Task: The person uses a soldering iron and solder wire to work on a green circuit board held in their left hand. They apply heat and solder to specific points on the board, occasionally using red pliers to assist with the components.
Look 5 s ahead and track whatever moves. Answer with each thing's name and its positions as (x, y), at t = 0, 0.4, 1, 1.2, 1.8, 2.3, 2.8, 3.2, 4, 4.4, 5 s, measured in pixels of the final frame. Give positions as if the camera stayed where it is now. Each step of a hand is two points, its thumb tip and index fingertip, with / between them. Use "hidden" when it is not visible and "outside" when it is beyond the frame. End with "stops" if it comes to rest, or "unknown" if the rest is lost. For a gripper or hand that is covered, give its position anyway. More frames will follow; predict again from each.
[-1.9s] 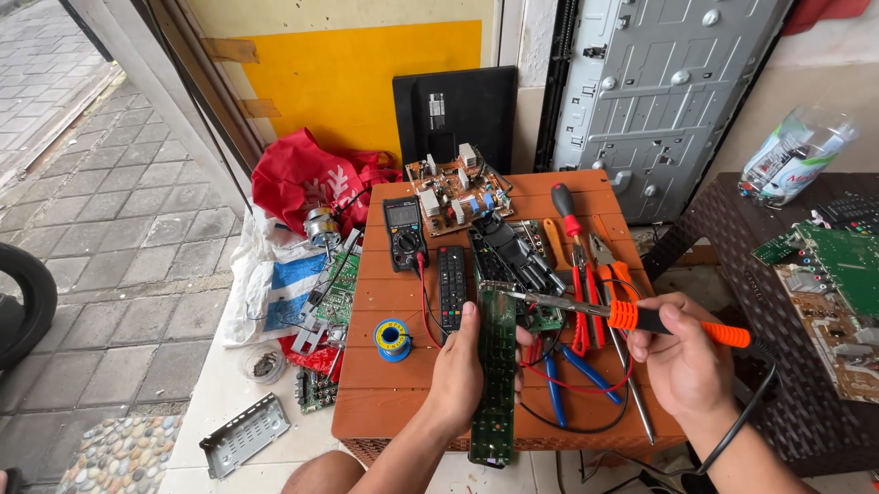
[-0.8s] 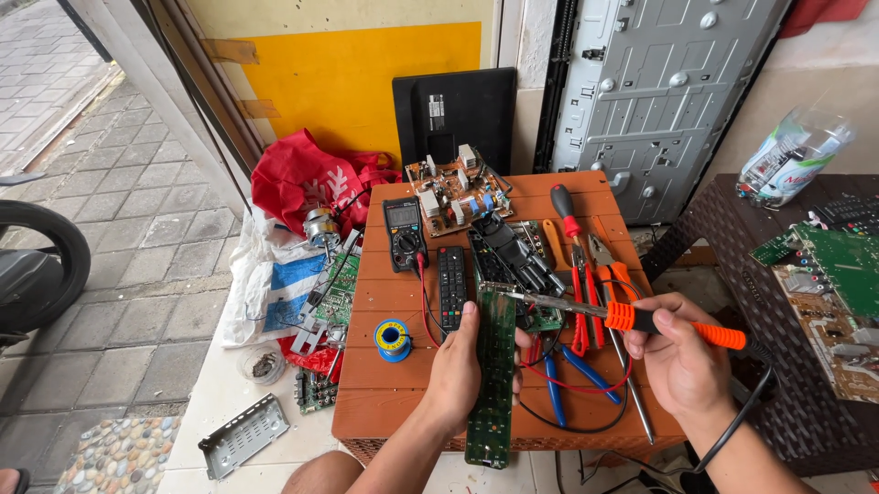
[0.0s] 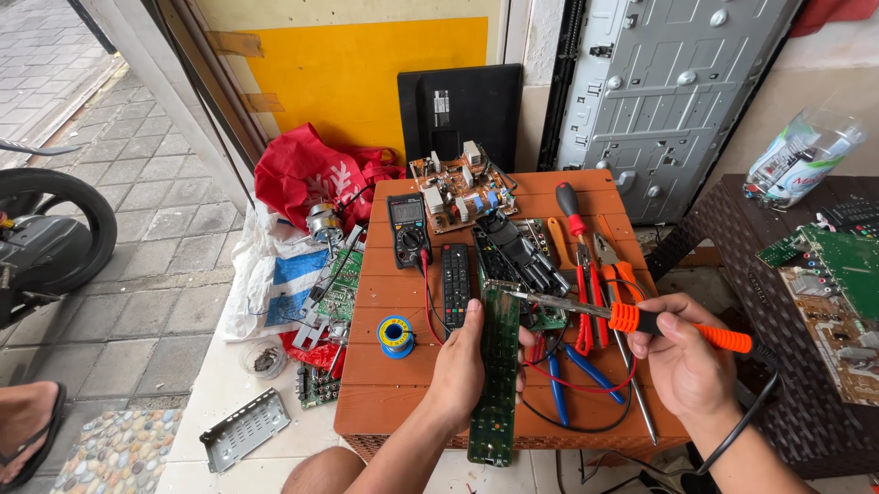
orange and black soldering iron: (635, 318) (633, 319) (632, 317) (632, 318) (633, 318) (633, 319) (634, 319) (635, 317) (635, 317) (635, 317) (839, 274)
right hand: (666, 319)/(645, 313) (666, 315)/(645, 312) (665, 316)/(644, 312) (665, 316)/(644, 313) (667, 316)/(645, 313) (668, 316)/(643, 314) (668, 316)/(643, 313) (668, 314)/(647, 313) (668, 314)/(647, 312) (668, 313)/(644, 314) (870, 287)/(854, 284)

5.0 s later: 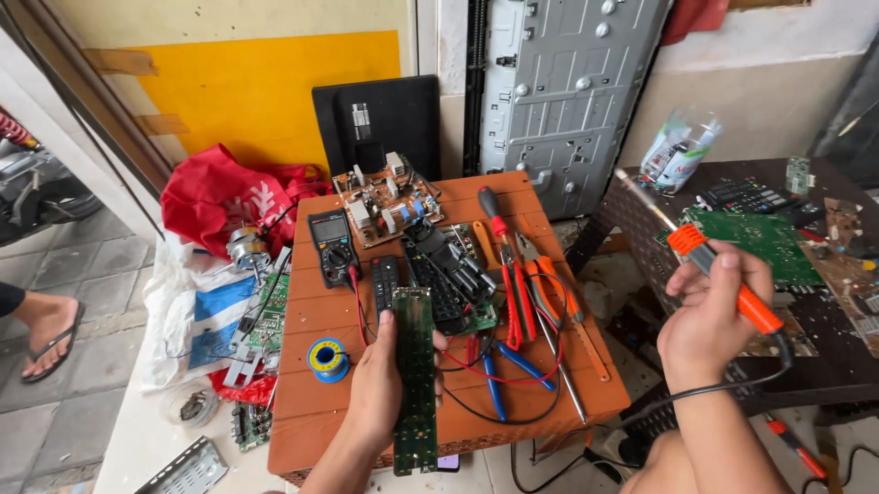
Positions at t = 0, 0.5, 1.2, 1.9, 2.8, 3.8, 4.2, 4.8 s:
long green circuit board: (415, 380) (381, 366) outside outside (359, 401) (432, 378) (431, 379) (424, 383)
orange and black soldering iron: (695, 250) (589, 268) (318, 419) (203, 483) outside stops
red utility knife: (511, 306) (511, 306) hidden hidden (511, 303) (514, 313) (492, 320) (486, 313)
left hand: (385, 309)/(446, 346) (335, 305)/(407, 327) outside outside (306, 328)/(390, 350) (397, 307)/(472, 340) (402, 308)/(467, 348) (395, 308)/(460, 351)
right hand: (730, 257)/(719, 256) (604, 271)/(603, 256) outside outside (508, 264)/(516, 269) (490, 330)/(481, 288) (472, 327)/(472, 305) (466, 319)/(472, 305)

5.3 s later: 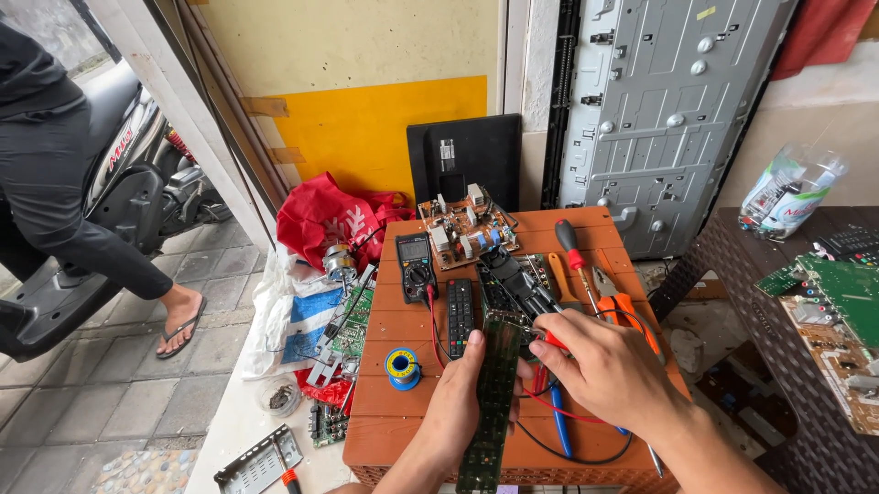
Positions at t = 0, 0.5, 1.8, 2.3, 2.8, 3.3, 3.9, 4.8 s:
long green circuit board: (494, 401) (497, 402) (514, 389) (504, 408) (514, 408) stops
red utility knife: (558, 342) (554, 342) (559, 342) (623, 389) (630, 414) stops
left hand: (475, 328)/(530, 377) (480, 330)/(534, 379) (557, 379)/(537, 380) (488, 346)/(535, 380) (475, 342)/(547, 419) (481, 345)/(547, 403) (486, 346)/(541, 422) (484, 343)/(538, 412)
right hand: (537, 344)/(542, 331) (534, 345)/(540, 332) (563, 306)/(560, 264) (564, 327)/(574, 300) (549, 355)/(540, 340) (544, 350)/(534, 332) (545, 351)/(538, 335) (545, 348)/(538, 339)

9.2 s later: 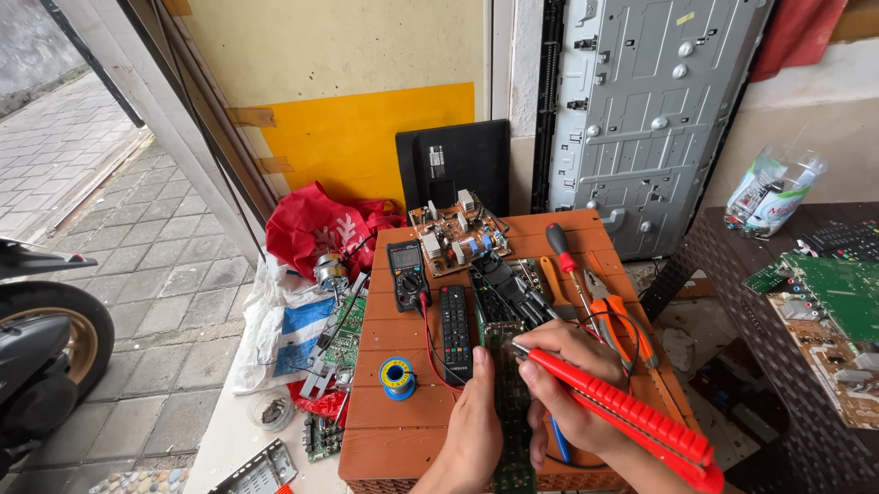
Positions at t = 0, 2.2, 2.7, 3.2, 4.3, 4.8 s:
long green circuit board: (510, 410) hidden hidden hidden (518, 404) (510, 389)
orange and black soldering iron: (284, 490) hidden hidden (259, 452) (657, 302) (715, 310)
red utility knife: (618, 410) hidden hidden (595, 336) stops
left hand: (482, 345)/(536, 431) outside outside (295, 466)/(286, 473) (478, 312)/(560, 365) (466, 311)/(549, 364)

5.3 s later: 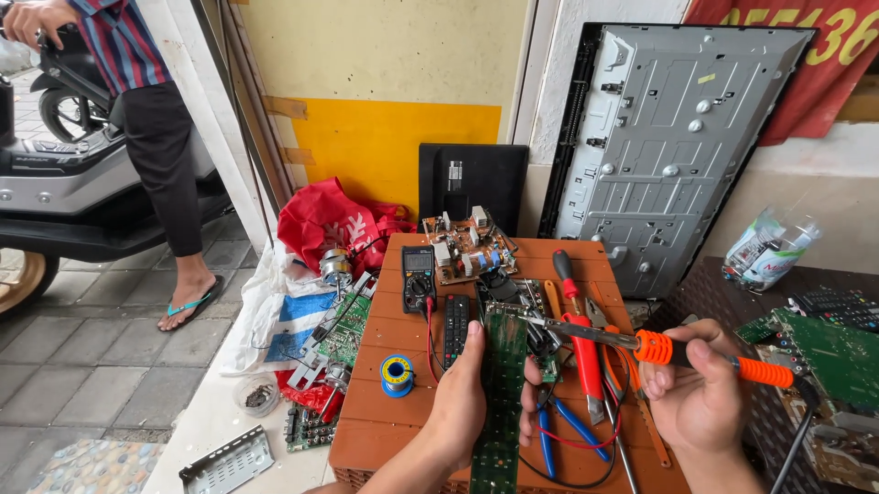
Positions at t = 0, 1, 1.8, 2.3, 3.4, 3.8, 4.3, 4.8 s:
long green circuit board: (500, 397) (500, 397) (494, 396) (485, 405) stops
orange and black soldering iron: (665, 350) (655, 349) (651, 347) (642, 349) stops
left hand: (474, 319)/(539, 378) (475, 318)/(538, 378) (470, 317)/(527, 379) (462, 318)/(519, 381) (464, 319)/(523, 385) stops
right hand: (693, 350)/(673, 344) (684, 346)/(663, 341) (675, 346)/(660, 336) (665, 349)/(652, 342) (670, 356)/(652, 349) (680, 355)/(662, 348) (676, 355)/(657, 348) (672, 354)/(654, 349)

